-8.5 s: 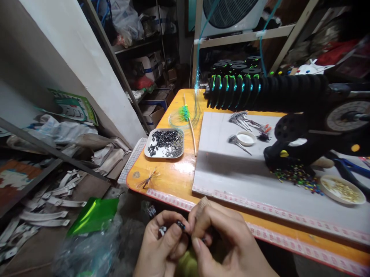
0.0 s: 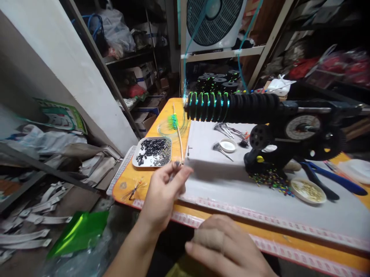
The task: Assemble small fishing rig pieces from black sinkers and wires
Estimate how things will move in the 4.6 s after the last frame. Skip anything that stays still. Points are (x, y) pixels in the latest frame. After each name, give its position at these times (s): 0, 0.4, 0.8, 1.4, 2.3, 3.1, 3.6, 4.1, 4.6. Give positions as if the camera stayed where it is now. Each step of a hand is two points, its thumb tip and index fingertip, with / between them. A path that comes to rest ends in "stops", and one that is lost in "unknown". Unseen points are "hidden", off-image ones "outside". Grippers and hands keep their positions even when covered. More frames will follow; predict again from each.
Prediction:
orange-tipped bundle of wires with black beads: (136, 189) (136, 189) (136, 189) (136, 189) (166, 240) (163, 245) (163, 252) (166, 248) (163, 248)
gray bundle of wires: (176, 165) (154, 235) (140, 243) (139, 241) (139, 239) (128, 268) (130, 269) (133, 269) (136, 266)
left hand: (193, 167)/(191, 176) (162, 236)/(165, 252) (147, 241)/(150, 247) (141, 188)/(138, 177) (158, 222)/(161, 230) (150, 242)/(153, 250) (154, 244)/(158, 253) (155, 245)/(159, 254) (155, 244)/(161, 251)

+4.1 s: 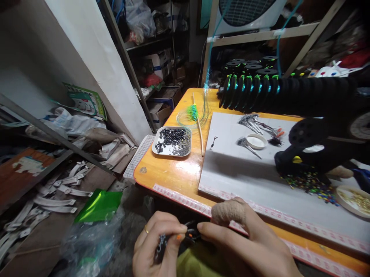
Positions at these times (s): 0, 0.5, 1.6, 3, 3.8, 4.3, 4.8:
orange-tipped bundle of wires with black beads: (190, 233) (188, 233) (159, 173) stops
gray bundle of wires: (161, 245) (164, 244) (132, 179) (175, 212) (122, 214) hidden hidden
thin wire strand: hidden hidden hidden (197, 221) (195, 211) (194, 206) (201, 206)
left hand: (182, 228)/(185, 237) (181, 227)/(187, 235) (137, 181)/(141, 181) (182, 215)/(184, 237) (142, 208)/(146, 220) (177, 139)/(179, 141) (184, 143)/(178, 145)
right hand: (210, 229)/(201, 233) (203, 233)/(192, 233) (201, 203)/(193, 208) (212, 221)/(202, 222) (207, 215)/(200, 218) (206, 205)/(202, 212) (213, 205)/(207, 212)

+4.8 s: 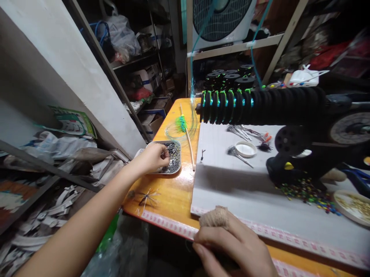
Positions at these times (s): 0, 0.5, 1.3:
thin wire strand: (189, 241) (189, 247) (190, 260)
left hand: (173, 158)/(167, 161) (166, 156)/(169, 154) (191, 257)/(181, 255)
right hand: (203, 238)/(196, 250) (205, 247)/(198, 253) (199, 268)/outside

